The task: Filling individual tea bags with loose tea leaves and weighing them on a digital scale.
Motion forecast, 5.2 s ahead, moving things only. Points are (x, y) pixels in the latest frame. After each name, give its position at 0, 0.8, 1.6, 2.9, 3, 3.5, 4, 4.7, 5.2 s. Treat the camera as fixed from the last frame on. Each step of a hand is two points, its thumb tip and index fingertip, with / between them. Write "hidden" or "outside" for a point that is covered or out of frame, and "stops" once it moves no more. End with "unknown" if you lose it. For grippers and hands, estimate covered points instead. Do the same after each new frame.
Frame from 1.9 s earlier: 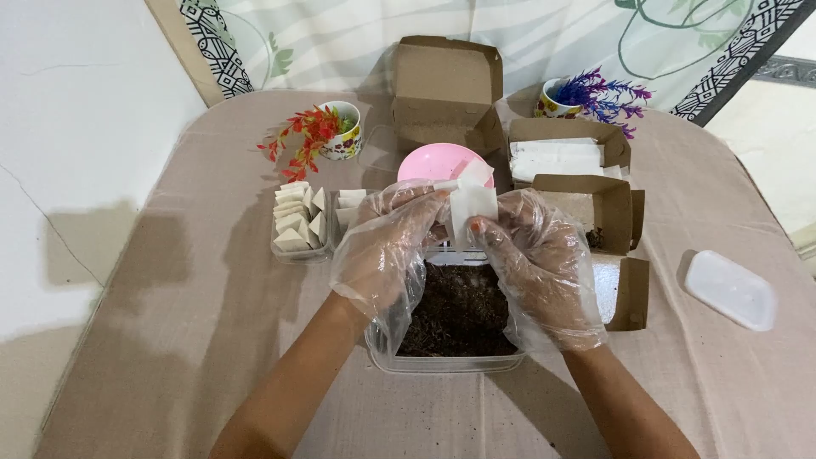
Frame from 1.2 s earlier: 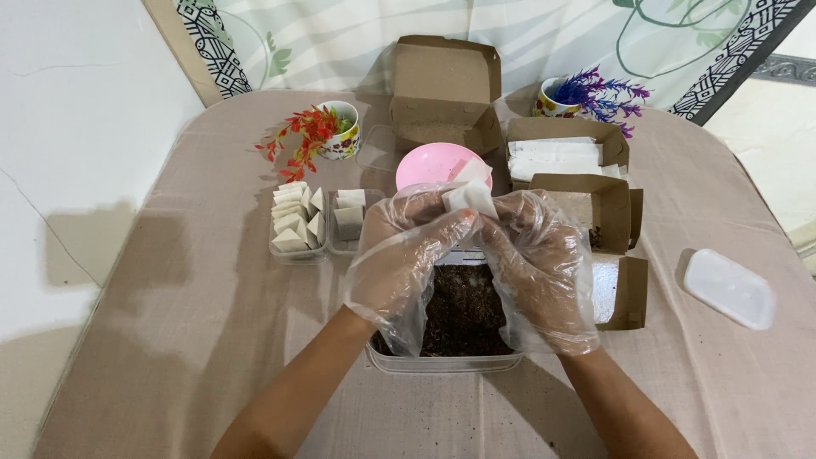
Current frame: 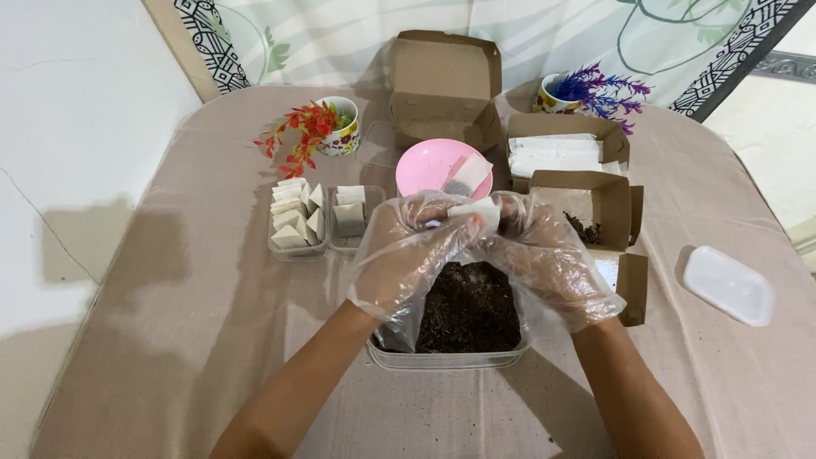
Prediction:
white paper tea bag: (477, 214) (469, 251) (474, 203) (474, 206) stops
left hand: (478, 228)/(477, 205) (473, 213)/(459, 233) (475, 229)/(469, 236) (477, 231)/(471, 203) (476, 234)/(469, 206) (481, 223)/(470, 198) (482, 219)/(467, 198) (467, 221)/(469, 217) (471, 223)/(466, 218)
right hand: (465, 231)/(460, 211) (473, 246)/(472, 235) (484, 225)/(483, 215) (483, 229)/(478, 201) (479, 228)/(478, 200) (468, 231)/(476, 205) (483, 221)/(477, 200) (485, 223)/(480, 223) (483, 222)/(483, 215)

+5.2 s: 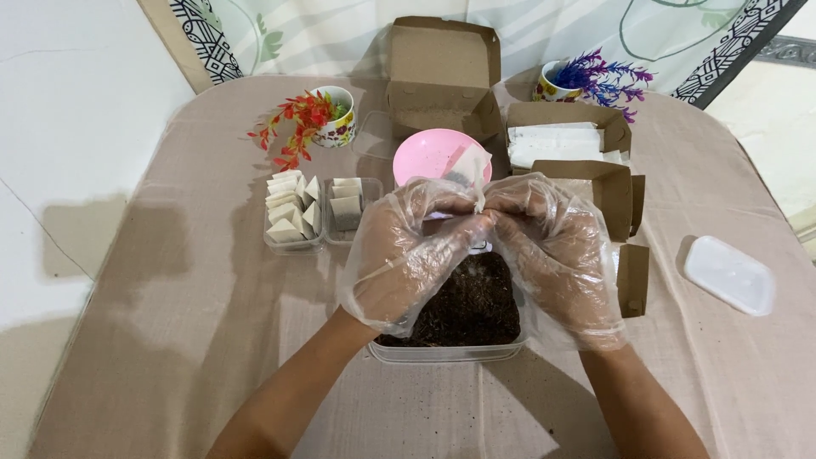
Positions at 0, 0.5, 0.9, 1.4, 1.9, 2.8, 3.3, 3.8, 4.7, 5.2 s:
white paper tea bag: (478, 199) (468, 194) (465, 208) (471, 218) (477, 222) (481, 210) (491, 206) (479, 202) (461, 180) (444, 184)
left hand: (470, 215)/(465, 209) (473, 209)/(459, 206) (471, 223)/(465, 164) (474, 220)/(462, 219) (470, 214)/(477, 213) (467, 224)/(456, 234) (473, 203)/(487, 203) (464, 206)/(480, 207) (441, 189)/(453, 181) (424, 196)/(404, 184)
right hand: (482, 214)/(483, 207) (483, 207)/(482, 209) (511, 206)/(500, 208) (493, 219)/(480, 213) (505, 211)/(498, 211) (481, 229)/(500, 221) (483, 224)/(503, 209) (487, 219)/(492, 206) (534, 208)/(505, 201) (467, 279)/(449, 268)

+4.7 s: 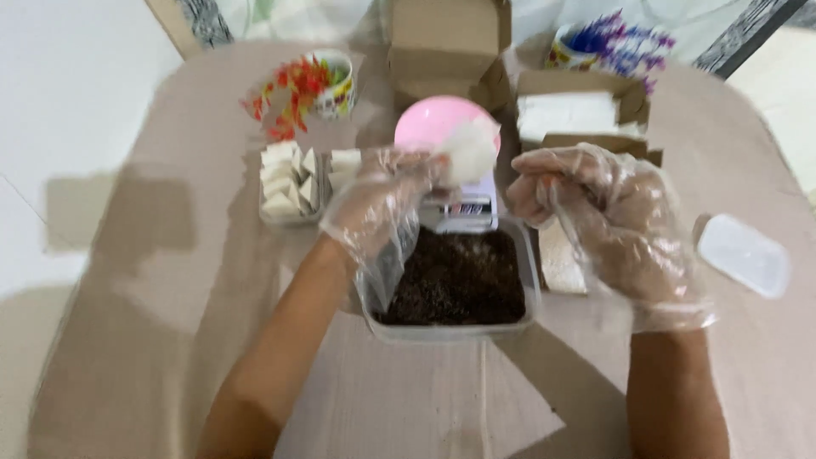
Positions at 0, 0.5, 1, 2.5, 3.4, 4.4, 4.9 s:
white paper tea bag: (467, 154) (449, 159) (443, 167) (447, 172) (449, 172) (452, 171) (458, 195)
left hand: (445, 164)/(458, 155) (427, 172)/(406, 159) (450, 164)/(422, 163) (451, 173)/(437, 190) (448, 179)/(448, 183) (435, 180)/(438, 182) (436, 195)/(440, 196)
right hand: (546, 184)/(514, 177) (471, 259)/(453, 248) (455, 265)/(450, 265) (465, 285)/(450, 290) (456, 276)/(454, 256) (463, 265)/(461, 268) (494, 238)/(486, 228)

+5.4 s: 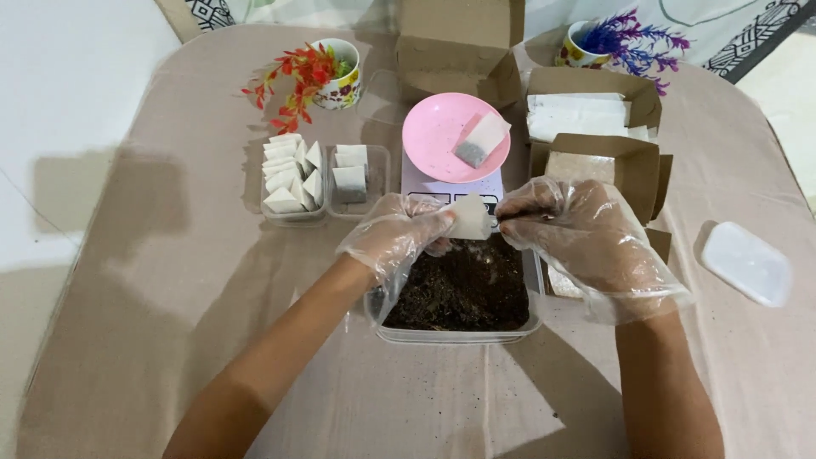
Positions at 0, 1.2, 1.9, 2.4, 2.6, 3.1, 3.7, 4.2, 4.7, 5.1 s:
white paper tea bag: (467, 218) (475, 229) (463, 204) (462, 204) (462, 204) (462, 204) (479, 233) (481, 236) (474, 227) (479, 228)
left hand: (457, 214)/(448, 234) (464, 226)/(461, 235) (436, 199)/(451, 202) (447, 198)/(450, 203) (450, 200)/(454, 208) (444, 205)/(451, 210) (464, 228)/(468, 234) (469, 230)/(473, 234) (454, 221)/(460, 222) (467, 219)/(458, 219)
right hand: (502, 226)/(496, 212) (511, 228)/(497, 226) (504, 235)/(496, 236) (476, 266)/(472, 262) (470, 272)/(469, 262) (469, 265)/(467, 265) (515, 242)/(501, 236) (522, 241)/(503, 233) (530, 244)/(518, 234) (496, 253)/(487, 241)

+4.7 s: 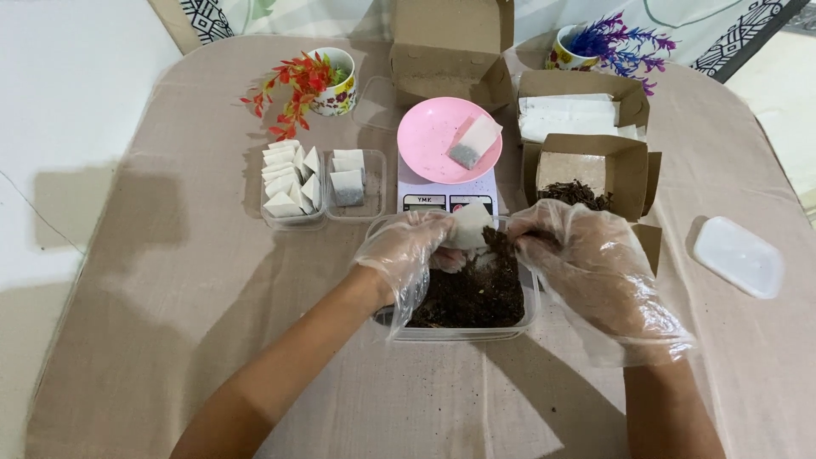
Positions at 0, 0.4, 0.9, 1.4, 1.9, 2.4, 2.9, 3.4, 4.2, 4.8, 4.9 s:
white paper tea bag: (468, 227) (472, 227) (481, 224) (476, 212) (471, 219) (459, 212) (458, 219) (466, 213) (450, 206) (443, 199) (443, 203)
left hand: (448, 221)/(455, 222) (461, 218)/(453, 220) (457, 259)/(472, 237) (448, 244)/(465, 236) (451, 229)/(447, 230) (446, 197)/(448, 217) (460, 203)/(449, 217) (465, 202)/(452, 211) (447, 234)/(450, 207) (448, 232)/(445, 221) (446, 232)/(443, 220)
right hand: (520, 240)/(509, 232) (488, 250)/(480, 240) (504, 234)/(509, 232) (488, 234)/(487, 231) (471, 246)/(479, 247) (462, 255)/(455, 250) (448, 256)/(444, 234) (450, 244)/(447, 228) (474, 267)/(471, 259) (492, 282)/(486, 273) (496, 291)/(490, 284)

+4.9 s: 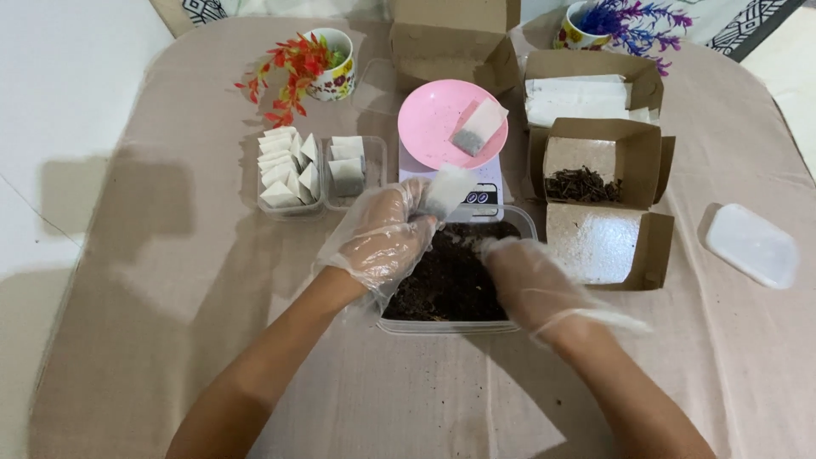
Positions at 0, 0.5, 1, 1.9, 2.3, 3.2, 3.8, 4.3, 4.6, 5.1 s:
white paper tea bag: (447, 191) (446, 183) (450, 182) (448, 178) (456, 201) (467, 233) stops
left hand: (450, 221)/(447, 209) (443, 212)/(446, 197) (438, 202)/(446, 191) (423, 194)/(429, 171) (425, 203)/(446, 180) (445, 221)/(461, 212) (443, 218)/(457, 208) (446, 218)/(461, 210) (448, 223)/(466, 216) (442, 226)/(463, 223)
right hand: (503, 282)/(496, 274) (470, 275)/(468, 271) (474, 279)/(464, 243) (474, 254)/(464, 253) (478, 254)/(470, 252) (505, 240)/(498, 227) (509, 239)/(497, 227) (518, 228)/(508, 228) stops

